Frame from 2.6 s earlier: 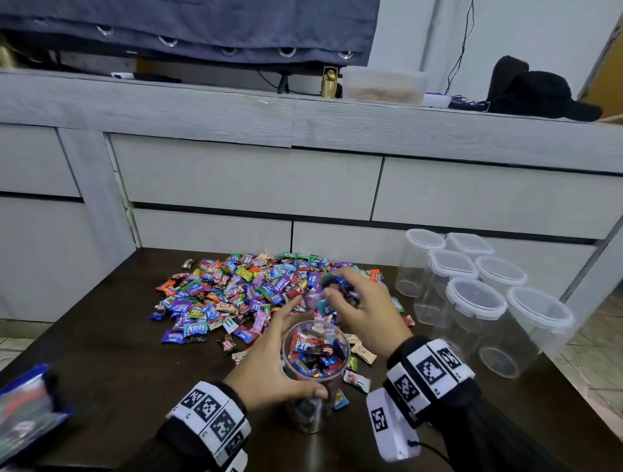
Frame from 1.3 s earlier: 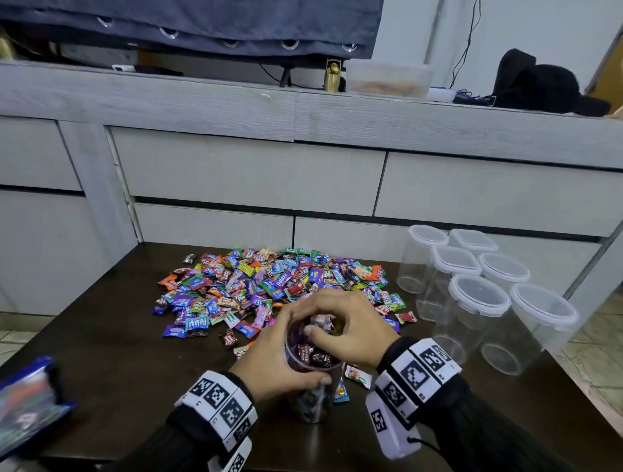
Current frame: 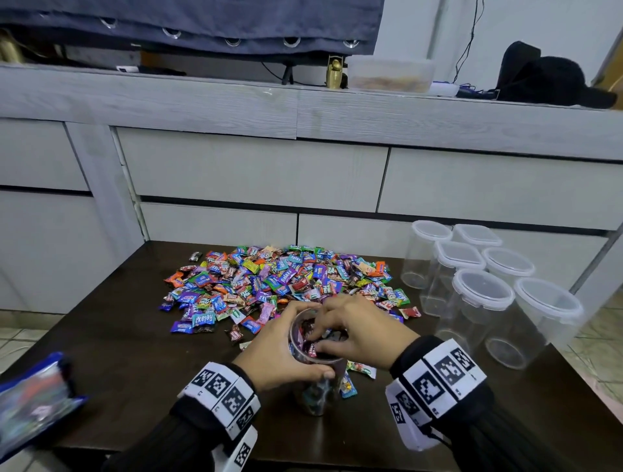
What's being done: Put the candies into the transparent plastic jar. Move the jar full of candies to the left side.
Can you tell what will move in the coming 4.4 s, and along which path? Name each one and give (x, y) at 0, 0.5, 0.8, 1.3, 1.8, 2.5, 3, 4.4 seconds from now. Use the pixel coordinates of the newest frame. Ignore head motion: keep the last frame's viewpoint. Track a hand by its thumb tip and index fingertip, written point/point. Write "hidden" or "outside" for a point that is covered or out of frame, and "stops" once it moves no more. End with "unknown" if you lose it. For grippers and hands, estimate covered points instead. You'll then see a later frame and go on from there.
clear round plastic jar: (316, 370) (253, 348) (158, 337) (114, 332) stops
clear round plastic jar: (473, 315) (473, 315) (473, 315) (473, 315) (473, 315) (450, 319) (355, 332) (315, 375)
round clip-on plastic lid: (483, 288) (483, 288) (483, 288) (483, 288) (483, 288) (457, 287) (363, 292) (317, 340)
left hand: (333, 371)/(320, 307) (262, 354)/(251, 294) (167, 337)/(146, 288) (129, 318)/(83, 279) (285, 350)/(280, 325) (305, 387)/(301, 346) (306, 394)/(299, 345) (316, 397)/(326, 338)
right hand: (313, 343)/(306, 337) (333, 368)/(338, 343) (328, 376)/(334, 342) (325, 372)/(330, 336) (416, 273)/(428, 249) (434, 308)/(457, 277) (349, 327)/(356, 277) (305, 297)/(318, 317)

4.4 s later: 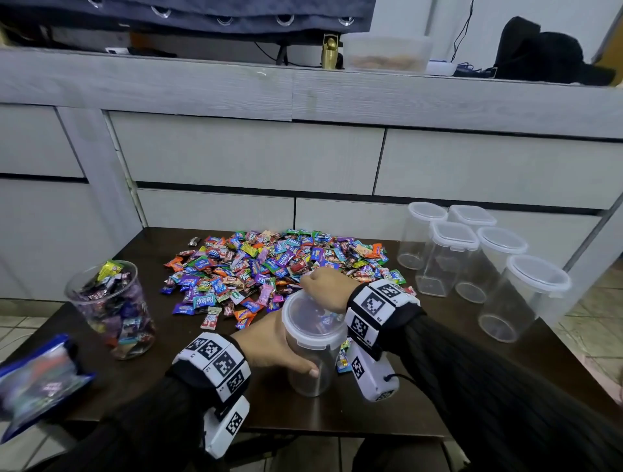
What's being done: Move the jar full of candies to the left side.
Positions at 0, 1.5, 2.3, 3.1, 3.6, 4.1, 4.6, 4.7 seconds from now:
clear round plastic jar: (313, 348) (313, 350) (308, 343) (308, 338) (305, 349) (306, 338) (312, 348) (310, 349)
round clip-on plastic lid: (314, 315) (314, 318) (305, 310) (309, 307) (294, 308) (387, 291) (436, 358) (442, 350)
left hand: (315, 369)/(324, 315) (322, 372)/(327, 314) (321, 359)/(307, 296) (323, 348)/(312, 303) (316, 343)/(313, 307) (322, 355)/(312, 296) (323, 372)/(318, 302) (313, 378)/(315, 299)
right hand: (303, 276)/(315, 295) (319, 269)/(336, 299) (315, 258)/(326, 287) (323, 269)/(321, 291) (273, 332)/(282, 284) (364, 298)/(379, 272) (407, 371)/(430, 326) (402, 365)/(428, 316)

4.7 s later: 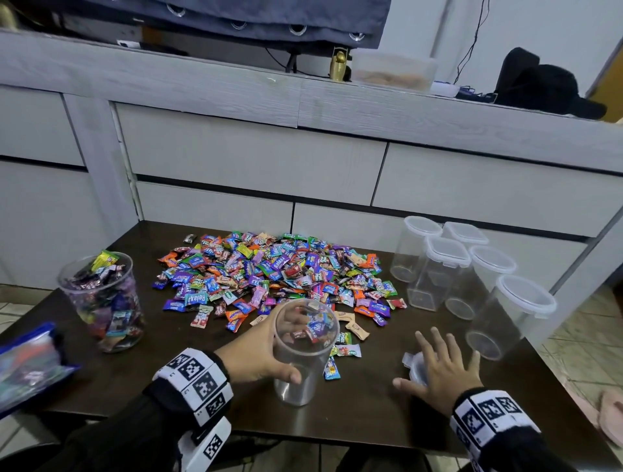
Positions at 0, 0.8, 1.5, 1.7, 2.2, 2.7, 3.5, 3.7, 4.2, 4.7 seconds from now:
handful of wrapped candies: hidden hidden hidden hidden (275, 302) (285, 244) (312, 323) (293, 379) (293, 379) hidden
handful of wrapped candies: hidden hidden hidden hidden (327, 301) (356, 280) (344, 268) (344, 268) (329, 276) (290, 312)
left hand: (303, 382)/(308, 303) (281, 333)/(257, 291) (289, 330)/(281, 289) (288, 323)/(287, 293) (273, 301)/(276, 295) (287, 244)/(294, 247) (323, 324)/(320, 318) (326, 322)/(326, 310) (301, 336)/(274, 274) (310, 358)/(298, 285)
right hand: (389, 376)/(418, 329) (297, 334)/(317, 293) (286, 332)/(291, 304) (292, 331)/(292, 309) (322, 309)/(323, 298) (343, 283)/(347, 276) (328, 265)/(333, 260) (329, 266)/(334, 261) (315, 277)/(318, 266) (294, 325)/(290, 309)

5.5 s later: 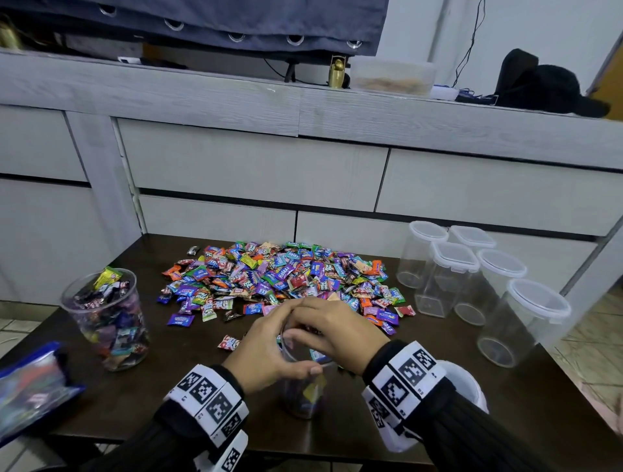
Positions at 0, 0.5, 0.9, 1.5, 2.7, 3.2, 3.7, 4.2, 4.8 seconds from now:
clear round plastic jar: (306, 376) (311, 366) (311, 366) (311, 366) (311, 366) (311, 366) (311, 366) (310, 364) (304, 371)
handful of wrapped candies: hidden hidden hidden hidden (275, 261) (317, 323) (325, 341) hidden hidden
handful of wrapped candies: hidden hidden hidden hidden (359, 282) (351, 279) (351, 279) (350, 264) (307, 318)
left hand: (322, 366)/(314, 301) (279, 314)/(284, 289) (278, 362)/(253, 309) (297, 342)/(298, 306) (289, 257)/(281, 270) (334, 322)/(324, 316) (337, 344)/(337, 325) (330, 358)/(308, 301) (326, 366)/(314, 287)
right hand: (287, 330)/(291, 330) (341, 290)/(340, 276) (329, 357)/(356, 317) (307, 342)/(313, 304) (351, 285)/(350, 278) (340, 276)/(340, 269) (340, 279)/(341, 276) (339, 260)/(341, 253) (301, 320)/(296, 311)

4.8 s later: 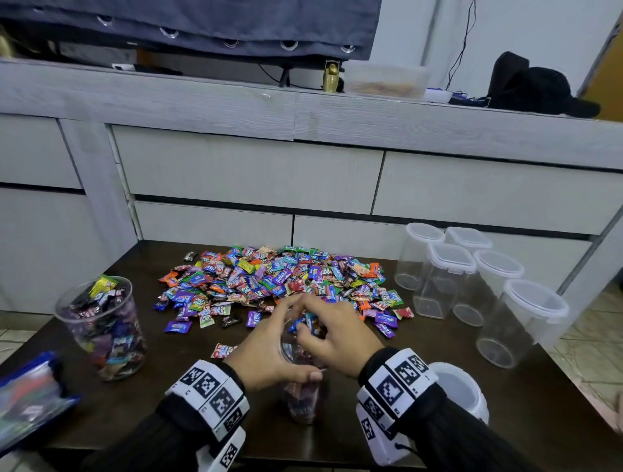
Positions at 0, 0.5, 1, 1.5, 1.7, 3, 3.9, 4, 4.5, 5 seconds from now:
handful of wrapped candies: (305, 323) (308, 342) hidden hidden hidden hidden hidden hidden hidden hidden
handful of wrapped candies: hidden hidden hidden hidden hidden (281, 309) (325, 316) (326, 322) (325, 339) (323, 342)
handful of wrapped candies: hidden hidden hidden hidden hidden (326, 308) (352, 298) (352, 300) (357, 297) (361, 297)
left hand: (326, 371)/(312, 291) (324, 378)/(314, 297) (258, 357)/(218, 298) (269, 350)/(242, 303) (282, 337)/(266, 303) (283, 309)/(281, 303) (337, 314)/(342, 305) (339, 321)/(343, 312) (341, 338)/(337, 330) (348, 342)/(329, 345)
right hand: (300, 325)/(294, 316) (296, 320)/(296, 327) (340, 366)/(369, 307) (316, 344)/(338, 299) (306, 338)/(321, 295) (322, 318)/(324, 305) (338, 308)/(342, 293) (338, 307)/(341, 292) (344, 305)/(348, 291) (348, 305)/(351, 289)

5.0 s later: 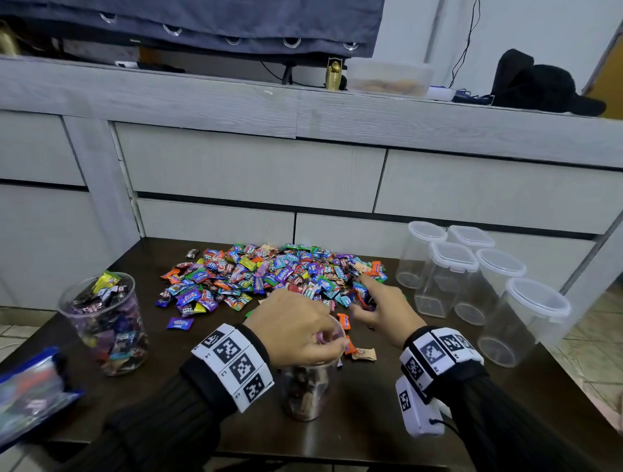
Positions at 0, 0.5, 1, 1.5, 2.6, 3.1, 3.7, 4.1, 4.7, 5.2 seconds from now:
handful of wrapped candies: (362, 295) (328, 296) (304, 335) (308, 345) hidden hidden hidden hidden hidden hidden
handful of wrapped candies: hidden hidden hidden hidden hidden hidden hidden (280, 319) (268, 282) (312, 302)
handful of wrapped candies: hidden hidden hidden hidden hidden hidden hidden (299, 314) (341, 296) (356, 293)
left hand: (349, 339)/(330, 342) (327, 379)/(310, 273) (331, 369)/(321, 292) (331, 370)/(313, 278) (251, 334)/(201, 298) (266, 356)/(237, 298) (281, 338)/(283, 303) (277, 330)/(281, 311) (280, 278)/(270, 267) (331, 302)/(321, 296)
right hand: (349, 303)/(353, 287) (312, 310)/(314, 301) (298, 345)/(286, 315) (296, 296)/(288, 300) (324, 363)/(351, 312) (298, 337)/(310, 297) (289, 338)/(290, 306) (295, 329)/(298, 310) (335, 299)/(330, 297) (346, 297)/(343, 295)

